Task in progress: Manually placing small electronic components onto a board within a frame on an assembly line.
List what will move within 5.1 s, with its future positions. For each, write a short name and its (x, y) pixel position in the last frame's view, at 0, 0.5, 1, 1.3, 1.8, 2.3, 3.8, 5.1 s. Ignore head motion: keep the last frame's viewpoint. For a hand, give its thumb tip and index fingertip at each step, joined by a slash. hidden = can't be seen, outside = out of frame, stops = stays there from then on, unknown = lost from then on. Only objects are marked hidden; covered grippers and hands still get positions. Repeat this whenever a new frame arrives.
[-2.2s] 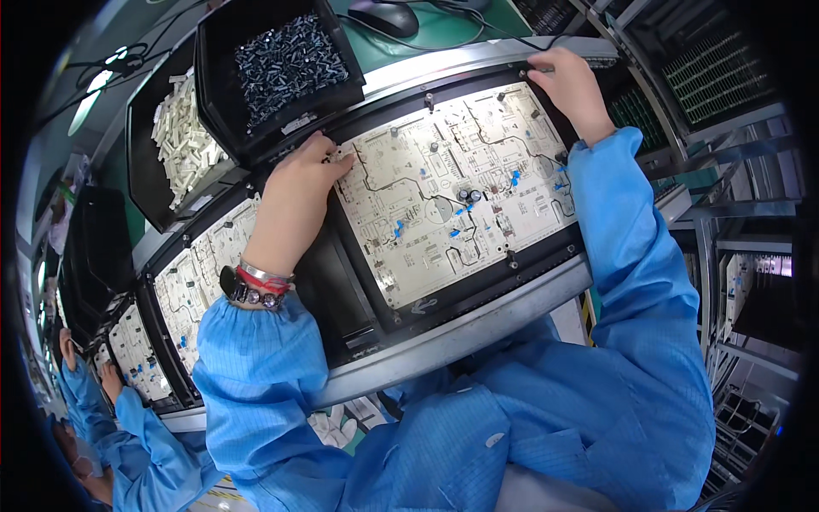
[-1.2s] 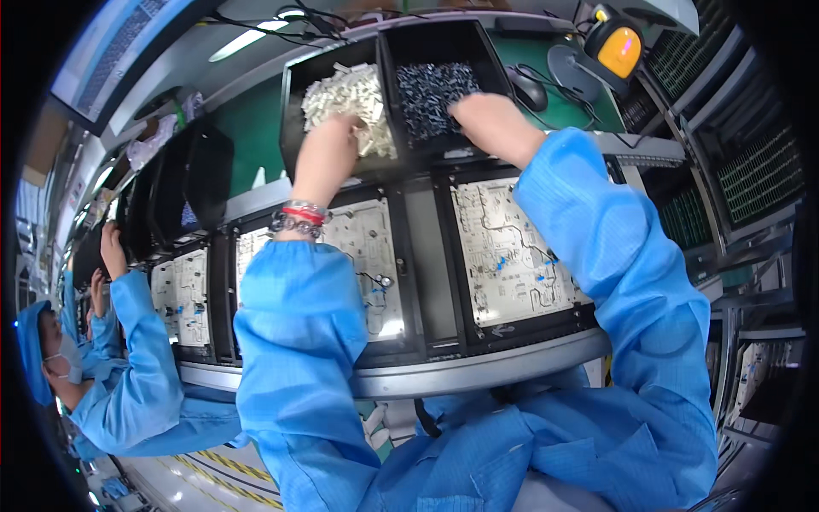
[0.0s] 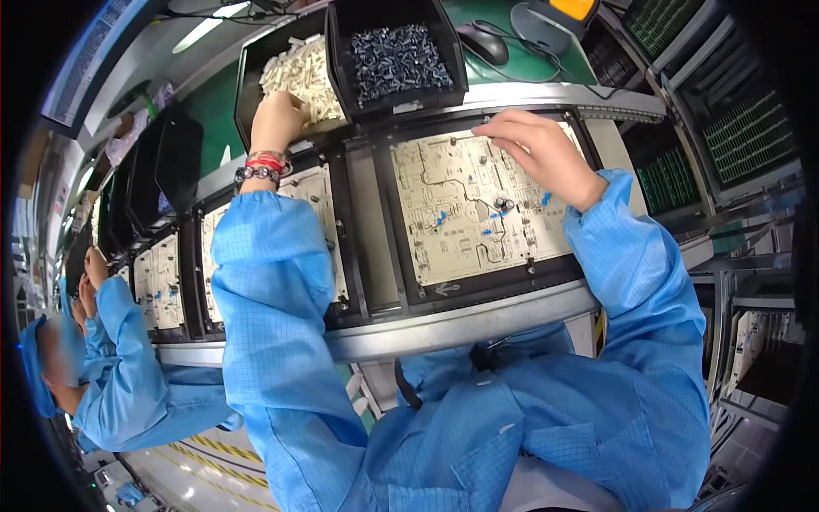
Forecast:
small white connector: hidden (336, 112) (386, 193) (428, 196) hidden hidden hidden hidden
left hand: (305, 112)/(301, 109) (340, 119)/(336, 108) (385, 172)/(393, 162) (423, 207)/(435, 179) (462, 183)/(465, 163) (460, 199)/(468, 164) (316, 114)/(318, 108) (457, 175)/(459, 150)
right hand: (499, 146)/(483, 136) (474, 249)/(468, 240) (463, 246)/(465, 241) (471, 256)/(458, 252) (535, 114)/(523, 99) (535, 119)/(525, 106) (412, 76)/(404, 77) (515, 239)/(512, 231)

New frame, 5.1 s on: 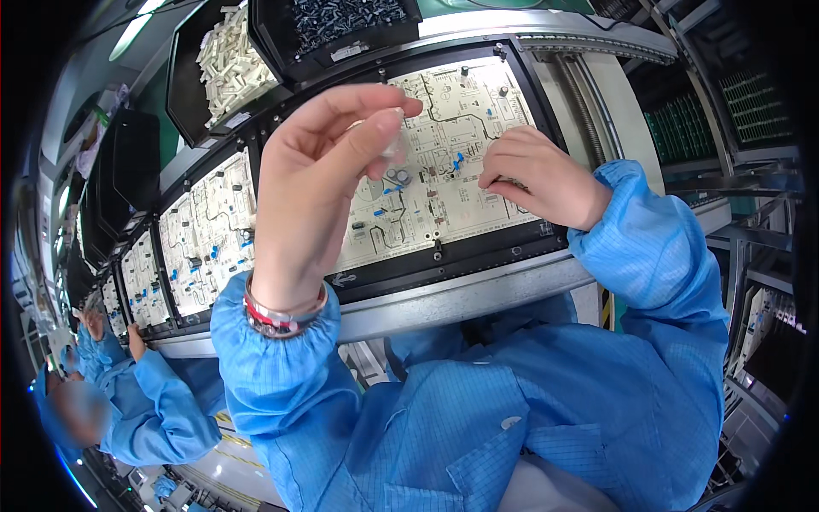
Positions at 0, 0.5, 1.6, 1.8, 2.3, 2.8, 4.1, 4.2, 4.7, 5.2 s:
black board carrier frame: hidden hidden hidden hidden hidden hidden (330, 444) (328, 461) (322, 493) (523, 436)
small white connector: (392, 136) (190, 441) hidden hidden hidden hidden hidden hidden hidden hidden
left hand: (384, 122)/(392, 87) (224, 459)/(158, 392) (507, 125)/(511, 87) (503, 129)/(511, 92) (502, 122)/(517, 95) (455, 190)/(472, 154) (279, 470)/(278, 473) (281, 497)/(277, 500) outside unknown
right hand: (496, 192)/(491, 182) (492, 180)/(477, 172) outside outside outside outside unknown

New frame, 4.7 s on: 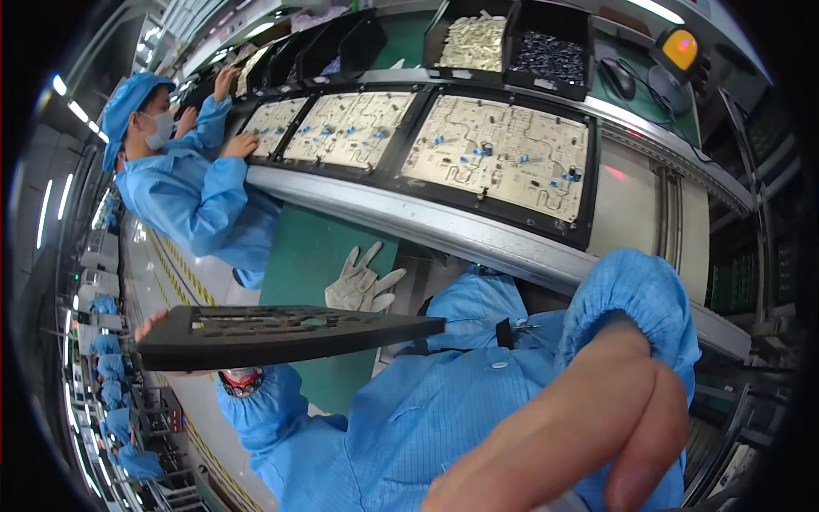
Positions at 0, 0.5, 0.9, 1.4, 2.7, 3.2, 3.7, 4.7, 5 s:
black board carrier frame: (279, 333) (538, 173) (640, 200) (636, 200) (604, 189) stops
cream circuit board: hidden hidden hidden hidden (700, 488) (664, 298) (633, 217) (612, 207) (604, 204)
left hand: (193, 368)/(145, 341) (501, 113)/(506, 9) (555, 174)/(556, 162) (572, 186)/(573, 183) (543, 203)/(560, 169) (568, 138)/(587, 140) (548, 182)/(563, 169) (542, 204)/(559, 193) (532, 219)/(551, 201)
right hand: (656, 509)/outside (685, 265)/(686, 221) (739, 262)/(727, 257) (718, 219)/(705, 227) (667, 503)/(662, 503) (645, 435)/(658, 411) (723, 272)/(719, 246) (680, 249)/(697, 220) (652, 252)/(651, 224)

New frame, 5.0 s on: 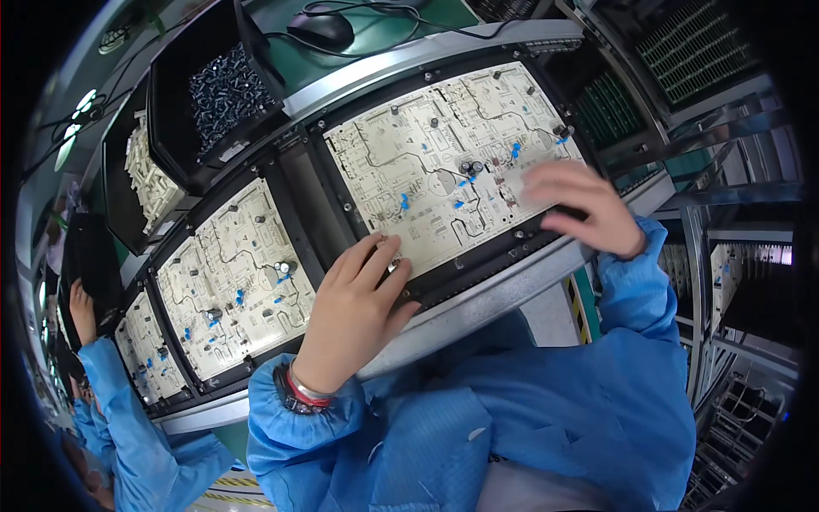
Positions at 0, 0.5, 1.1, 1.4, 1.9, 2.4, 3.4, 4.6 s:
left hand: (404, 304)/(406, 268) (405, 297)/(404, 269) (357, 211)/(374, 186) (335, 150)/(341, 121) (340, 149)/(338, 149) (330, 137)/(330, 129) (279, 190)/(256, 165) (183, 179)/(188, 175)
right hand: (553, 213)/(535, 186) (531, 223)/(521, 206) (591, 184)/(577, 175) (591, 162)/(575, 153) (429, 76)/(427, 68) (437, 68)/(439, 64) (476, 73)/(482, 69) (249, 104)/(249, 106)

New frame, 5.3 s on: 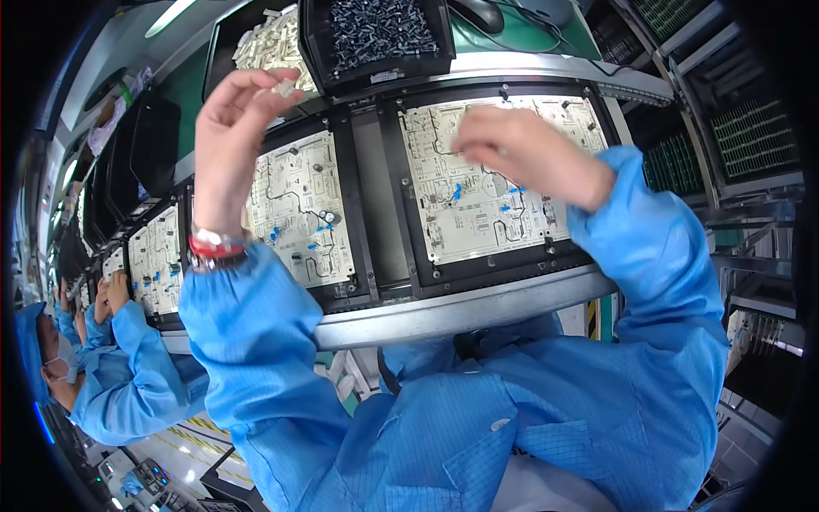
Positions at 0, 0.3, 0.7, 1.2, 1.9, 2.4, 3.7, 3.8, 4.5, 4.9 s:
small white connector: (284, 87) (390, 144) (459, 133) hidden hidden hidden hidden hidden hidden hidden
left hand: (275, 94)/(282, 78) (379, 165)/(397, 141) (457, 147)/(466, 124) (510, 160)/(518, 134) (498, 163)/(513, 134) (490, 167)/(512, 134) (311, 408)/(286, 399) (327, 483)/(303, 492) outside outside
right hand: (467, 153)/(459, 143) (488, 217)/(482, 211) (486, 221)/(481, 214) (592, 100)/(582, 89) (590, 102)/(580, 95) (646, 125)/(633, 116) (299, 168)/(270, 169) (221, 363)/(209, 350) (289, 503)/(286, 501) outside

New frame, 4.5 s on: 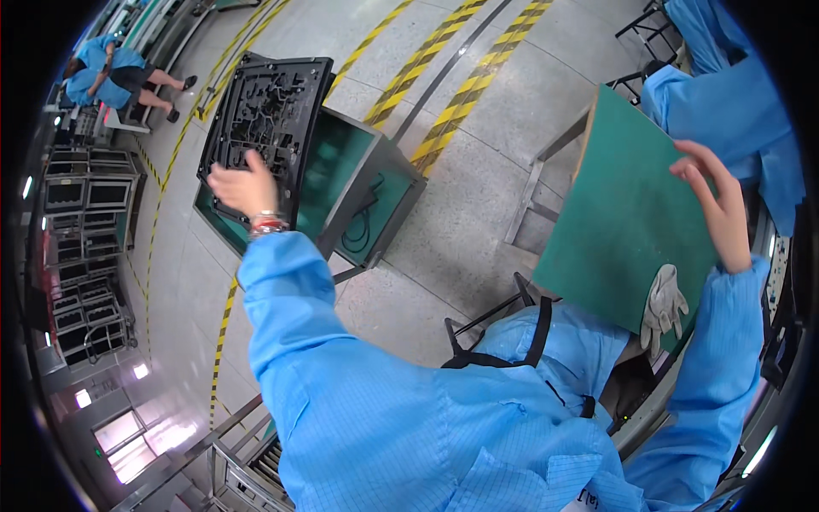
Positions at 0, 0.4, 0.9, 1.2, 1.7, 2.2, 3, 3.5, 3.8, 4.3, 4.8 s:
stack of black carrier frames: (266, 134) (285, 142) (277, 146) (280, 142) (301, 138) (333, 167) (601, 175) (596, 197) (596, 197) hidden hidden
left hand: (248, 154)/(211, 172) (226, 200)/(227, 200) (224, 215)/(233, 202) (228, 216)/(236, 205) (228, 191)/(251, 179) (221, 186)/(246, 179) (498, 70)/(513, 86) (614, 72)/(597, 34) (719, 399)/(732, 395) (717, 451)/(715, 452) (713, 442)/(710, 447)
right hand: (687, 166)/(675, 145) (456, 25)/(456, 26) (330, 46)/(329, 59) (327, 54)/(325, 64) (367, 120)/(390, 113) (452, 175)/(444, 175) (684, 268)/(662, 255) (695, 387)/(710, 372) outside/(685, 509) (679, 483)/(679, 481) outside

